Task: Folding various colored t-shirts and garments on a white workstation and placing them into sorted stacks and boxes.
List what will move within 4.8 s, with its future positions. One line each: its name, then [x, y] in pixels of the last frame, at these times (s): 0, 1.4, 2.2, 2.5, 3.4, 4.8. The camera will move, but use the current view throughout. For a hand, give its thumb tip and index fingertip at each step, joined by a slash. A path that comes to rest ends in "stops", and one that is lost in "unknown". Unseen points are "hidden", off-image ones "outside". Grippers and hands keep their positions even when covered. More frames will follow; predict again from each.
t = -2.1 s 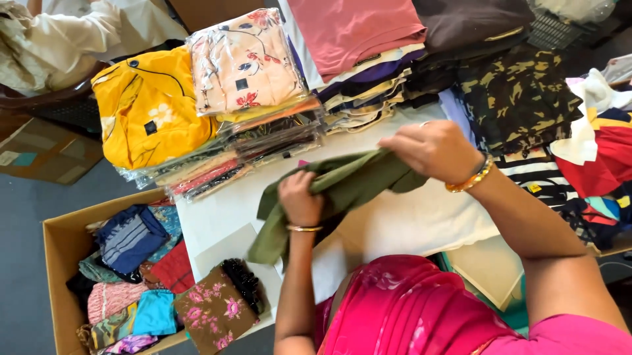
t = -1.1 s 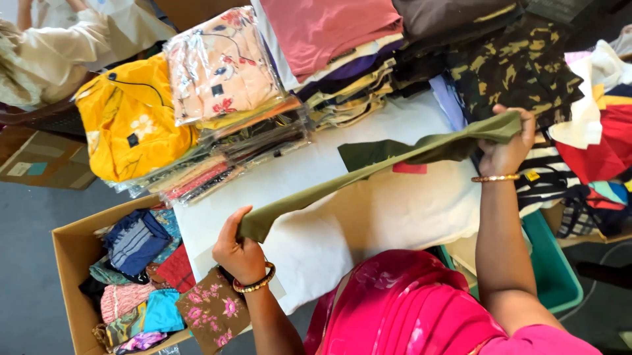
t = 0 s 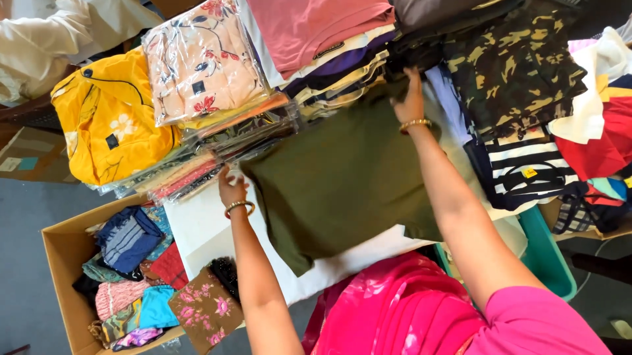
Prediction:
olive green t-shirt with yellow flower print: [336, 182] [343, 187] [341, 168] [344, 170] [352, 165] [348, 177]
left hand: [241, 179]/[232, 170] [284, 259]/[264, 244] [256, 218]/[258, 213] [272, 220]/[262, 216] [266, 223]/[259, 211] [329, 230]/[327, 219]
right hand: [397, 99]/[406, 71] [419, 232]/[426, 206] [425, 162]/[427, 142] [426, 179]/[436, 159] [443, 153]/[446, 150] [385, 207]/[386, 188]

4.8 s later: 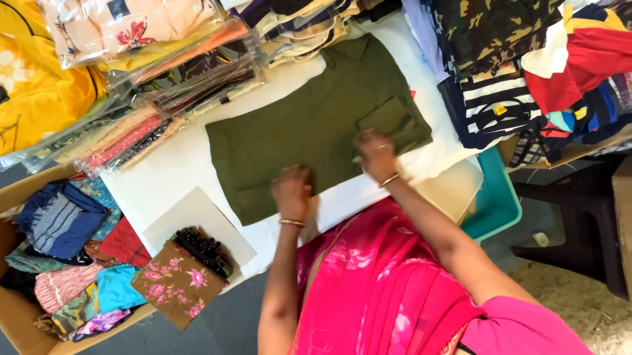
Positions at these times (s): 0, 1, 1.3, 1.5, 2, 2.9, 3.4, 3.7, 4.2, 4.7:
olive green t-shirt with yellow flower print: [316, 128] [316, 127] [326, 134] [330, 136] [330, 144] [330, 153] [323, 124] [317, 127] stops
left hand: [300, 189]/[296, 177] [275, 176]/[257, 161] [250, 142]/[231, 126] [244, 133]/[227, 111] [224, 155]/[226, 149] [243, 161]/[233, 142] [238, 141]/[220, 125] [321, 127]/[312, 105] [254, 139]/[235, 127] [254, 141]/[232, 129]
right hand: [359, 160]/[359, 139] [396, 96]/[396, 88] [381, 68]/[382, 54] [376, 53]/[377, 44] [416, 93]/[415, 85] [402, 97]/[399, 76] [391, 62]/[392, 40] [338, 111]/[334, 85] [384, 77]/[389, 53] [418, 79]/[419, 64]

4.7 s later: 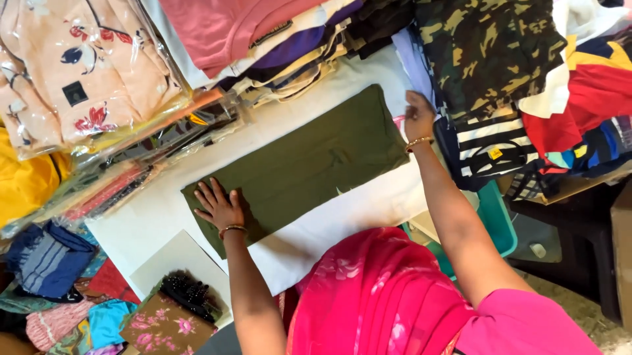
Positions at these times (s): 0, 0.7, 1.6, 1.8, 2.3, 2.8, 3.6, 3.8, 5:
left hand: [234, 190]/[211, 179] [278, 210]/[259, 196] [279, 210]/[261, 197] [279, 210]/[261, 196] [281, 211]/[262, 198] [306, 207]/[290, 190] [219, 223]/[197, 223] [226, 233]/[194, 232] [233, 234]/[224, 228]
right hand: [400, 112]/[400, 97] [389, 132]/[394, 120] [389, 138]/[390, 123] [389, 128]/[395, 126] [359, 174]/[345, 172] [375, 149]/[370, 137] [301, 208]/[288, 203] [249, 209]/[237, 207] [219, 188]/[212, 191]

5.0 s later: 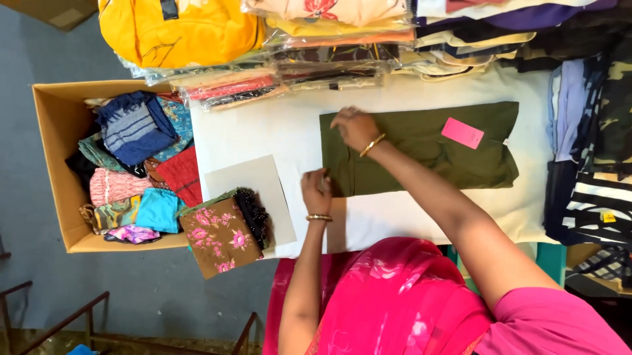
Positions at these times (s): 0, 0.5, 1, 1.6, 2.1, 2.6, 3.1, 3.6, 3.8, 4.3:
olive green t-shirt with yellow flower print: [420, 148] [433, 151] [465, 155] [472, 161] [493, 159] [481, 165] [480, 162] [479, 164] [474, 167] [558, 151]
left hand: [328, 178]/[325, 168] [357, 169]/[344, 140] [418, 153]/[423, 139] [421, 128]/[421, 120] [437, 131]/[457, 118] [455, 132]/[469, 125] [470, 130]/[492, 108] [479, 131]/[493, 106] [476, 130]/[483, 116] [486, 113]/[492, 93]
right hand: [343, 131]/[335, 130] [353, 162]/[352, 145] [425, 170]/[434, 157] [437, 197]/[451, 190] [451, 193]/[461, 181] [460, 200]/[475, 184] [482, 203]/[496, 191] [488, 197]/[512, 190] [478, 196]/[491, 188] [586, 166]/[595, 150]

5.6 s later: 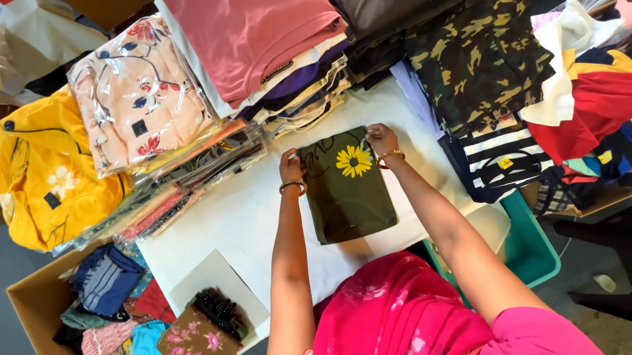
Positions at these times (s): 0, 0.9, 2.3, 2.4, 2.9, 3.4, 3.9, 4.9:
olive green t-shirt with yellow flower print: [348, 185] [345, 195] [344, 172] [343, 168] [339, 146] [349, 171] [356, 190] [356, 191]
left hand: [297, 156]/[295, 149] [296, 163]/[288, 154] [321, 243]/[327, 228] [322, 235]/[326, 224] [318, 194]/[303, 188] [329, 224]/[316, 212] [316, 178]/[303, 169] [319, 223]/[325, 215]
right hand: [367, 135]/[368, 128] [367, 143]/[372, 133] [399, 219]/[388, 214] [393, 210]/[387, 207] [376, 179]/[385, 173] [390, 197]/[399, 189] [378, 159]/[388, 144] [400, 188]/[392, 185]

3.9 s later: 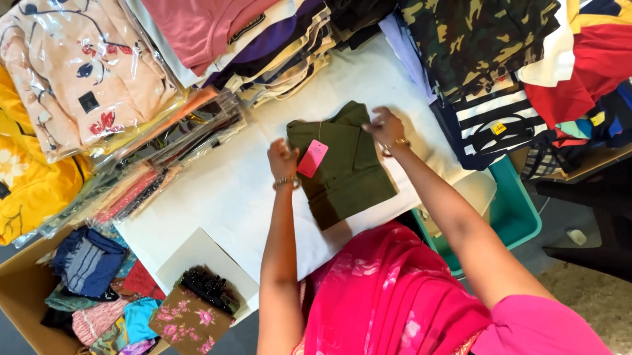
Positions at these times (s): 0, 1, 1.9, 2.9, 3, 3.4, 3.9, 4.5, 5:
olive green t-shirt with yellow flower print: [341, 163] [340, 167] [337, 171] [339, 171] [339, 170] [333, 170] [332, 174] [289, 169] [274, 208]
left hand: [299, 150]/[284, 141] [301, 201]/[307, 194] [322, 176]/[321, 159] [323, 204]/[315, 200] [321, 203]/[314, 198] [318, 202]/[316, 197] [298, 198]/[302, 188] [266, 210]/[262, 199] [251, 232]/[248, 214]
right hand: [364, 129]/[375, 112] [387, 162]/[379, 160] [345, 174]/[336, 156] [378, 185]/[384, 176] [376, 184]/[381, 174] [372, 178]/[371, 169] [368, 179]/[359, 159] [337, 179]/[327, 157] [300, 207]/[275, 184]

